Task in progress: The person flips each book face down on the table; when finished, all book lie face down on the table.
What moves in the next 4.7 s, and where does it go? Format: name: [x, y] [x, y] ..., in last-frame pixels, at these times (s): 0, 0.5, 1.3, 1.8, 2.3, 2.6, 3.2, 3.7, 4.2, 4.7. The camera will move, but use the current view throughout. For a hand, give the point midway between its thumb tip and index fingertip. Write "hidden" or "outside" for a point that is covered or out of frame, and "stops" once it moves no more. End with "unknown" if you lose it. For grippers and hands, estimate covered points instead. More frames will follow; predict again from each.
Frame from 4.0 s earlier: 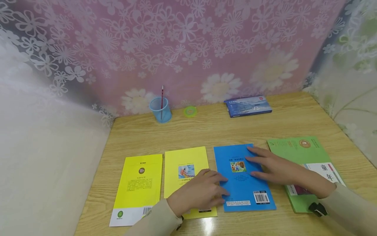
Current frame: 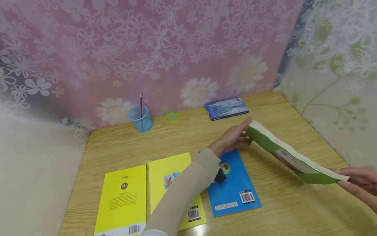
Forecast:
green book: [290, 157] [277, 164] [271, 173] [270, 173] [270, 173] [271, 173] [271, 173] [272, 175] stops
left hand: [255, 125] [252, 134] [250, 145] [257, 145] [251, 150] [249, 166] [247, 180] unknown
right hand: [340, 174] [323, 195] [302, 212] [293, 217] [298, 193] [298, 179] [295, 181] [298, 189] [297, 193] [297, 193]

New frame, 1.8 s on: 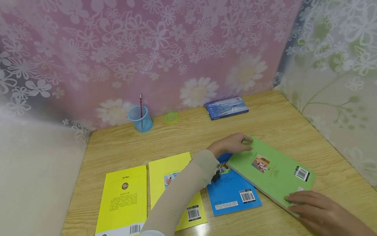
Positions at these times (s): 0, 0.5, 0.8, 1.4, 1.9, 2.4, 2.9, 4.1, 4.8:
green book: [270, 172] [270, 172] [271, 172] [271, 172] [272, 174] [272, 176] [274, 176] [279, 172] [280, 171]
left hand: [257, 144] [251, 149] [249, 165] [247, 179] unknown
right hand: [293, 216] [298, 192] [298, 178] [295, 180] [298, 187] [297, 192] [298, 192] unknown

